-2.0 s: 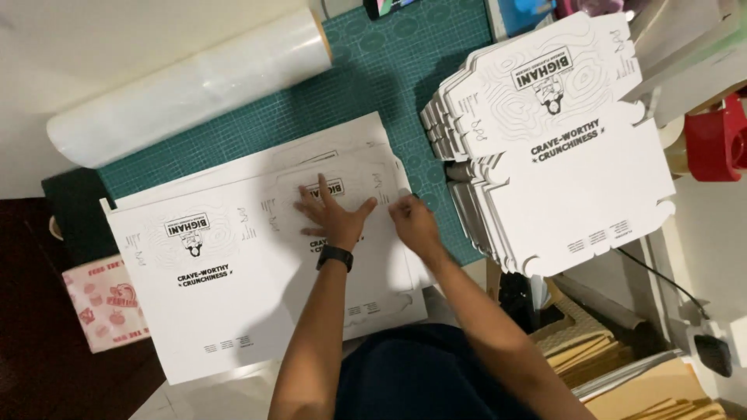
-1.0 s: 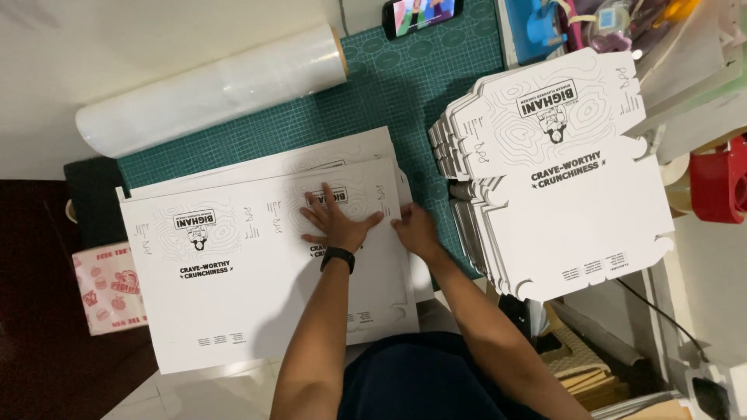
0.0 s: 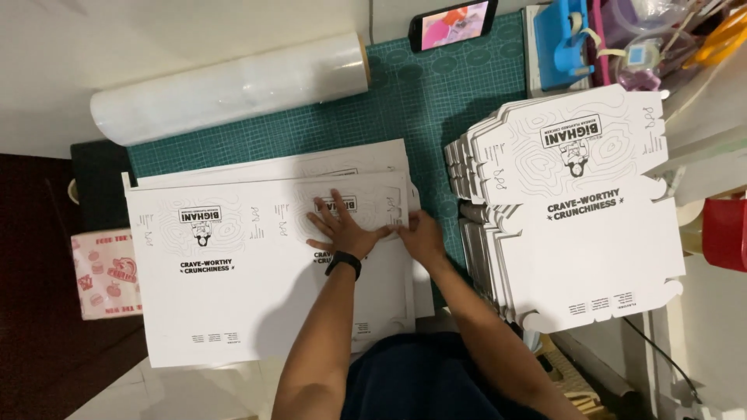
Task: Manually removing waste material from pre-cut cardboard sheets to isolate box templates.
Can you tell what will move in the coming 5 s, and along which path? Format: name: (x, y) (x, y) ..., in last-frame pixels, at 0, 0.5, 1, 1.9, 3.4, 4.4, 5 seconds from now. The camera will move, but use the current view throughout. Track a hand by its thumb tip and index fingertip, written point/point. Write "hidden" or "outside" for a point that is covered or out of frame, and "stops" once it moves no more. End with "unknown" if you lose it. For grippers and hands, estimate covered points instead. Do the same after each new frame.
left hand: (393, 222)/(331, 189) (361, 216)/(330, 191) (389, 228)/(332, 190) (391, 258)/(340, 211) (395, 254)/(339, 211) (388, 252)/(341, 210) (386, 248)/(340, 208)
right hand: (398, 224)/(407, 219) (367, 232)/(372, 234) (395, 249)/(404, 233) (404, 253)/(410, 245) (395, 250)/(405, 246) (390, 260)/(398, 261) (397, 247)/(391, 252)

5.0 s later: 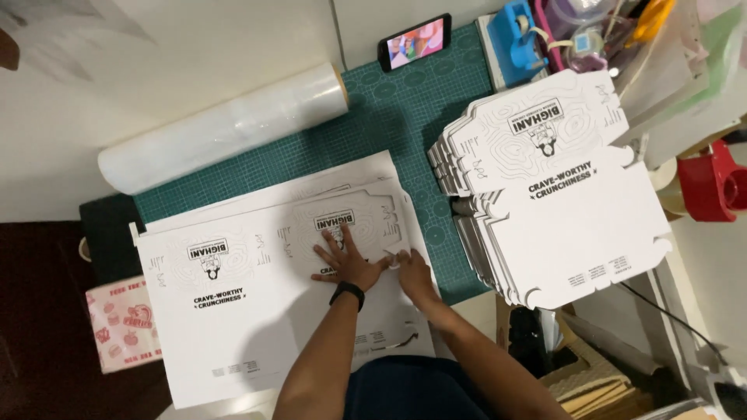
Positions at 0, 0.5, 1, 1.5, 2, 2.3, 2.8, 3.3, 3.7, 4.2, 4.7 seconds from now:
white printed pre-cut cardboard sheets: (286, 289) (277, 292) (251, 291) (243, 297) (244, 291) (259, 288) (244, 278) (239, 285) (239, 283) (241, 299) (240, 270)
left hand: (389, 254)/(340, 222) (389, 261)/(342, 224) (304, 213)/(296, 183) (303, 219)/(295, 202) (283, 222)/(278, 211) (285, 224)/(275, 219) (277, 270)/(277, 268) (256, 287)/(260, 287) (254, 280)/(257, 280) (235, 303)/(237, 313) (262, 277)/(240, 251)
right hand: (400, 251)/(395, 258) (393, 257)/(398, 242) (322, 308)/(317, 287) (355, 319)/(364, 295) (387, 276)/(400, 270) (295, 246)/(303, 267) (296, 244)/(302, 262) (291, 283)/(305, 296) (286, 282)/(299, 291) (299, 298)/(306, 309) (284, 293)/(302, 306)

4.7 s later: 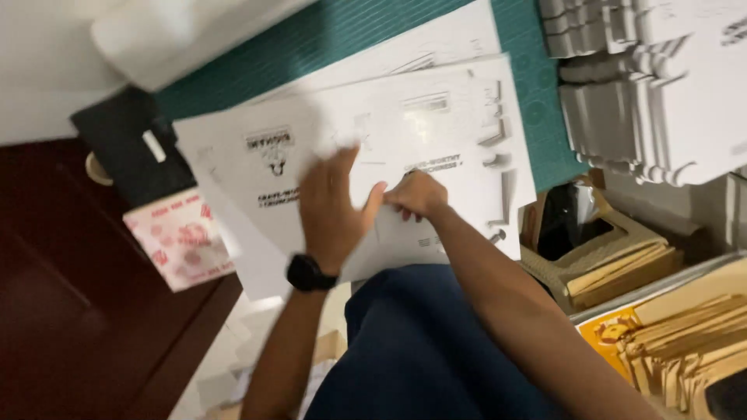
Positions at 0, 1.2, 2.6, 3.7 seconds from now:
white printed pre-cut cardboard sheets: (360, 181) (373, 200) (360, 185) (368, 186)
left hand: (377, 186)/(359, 157) (413, 267)/(396, 270) (367, 268)/(370, 266) (410, 286)/(407, 291)
right hand: (377, 201)/(397, 212) (404, 234)/(418, 233) (419, 260)/(439, 251) (525, 223)/(538, 225)

